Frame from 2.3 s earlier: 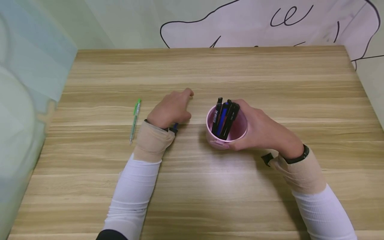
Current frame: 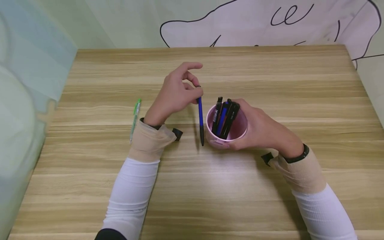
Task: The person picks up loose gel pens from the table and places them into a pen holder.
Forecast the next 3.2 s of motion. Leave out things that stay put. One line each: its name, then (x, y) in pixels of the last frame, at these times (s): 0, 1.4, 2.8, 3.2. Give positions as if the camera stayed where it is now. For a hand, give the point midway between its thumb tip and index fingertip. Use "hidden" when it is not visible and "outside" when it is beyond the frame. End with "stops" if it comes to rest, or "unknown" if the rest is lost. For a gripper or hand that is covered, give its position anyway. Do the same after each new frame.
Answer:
blue gel pen with black grip: (200, 117) (207, 101) (237, 125) (237, 125)
left hand: (195, 80) (194, 68) (184, 85) (175, 89)

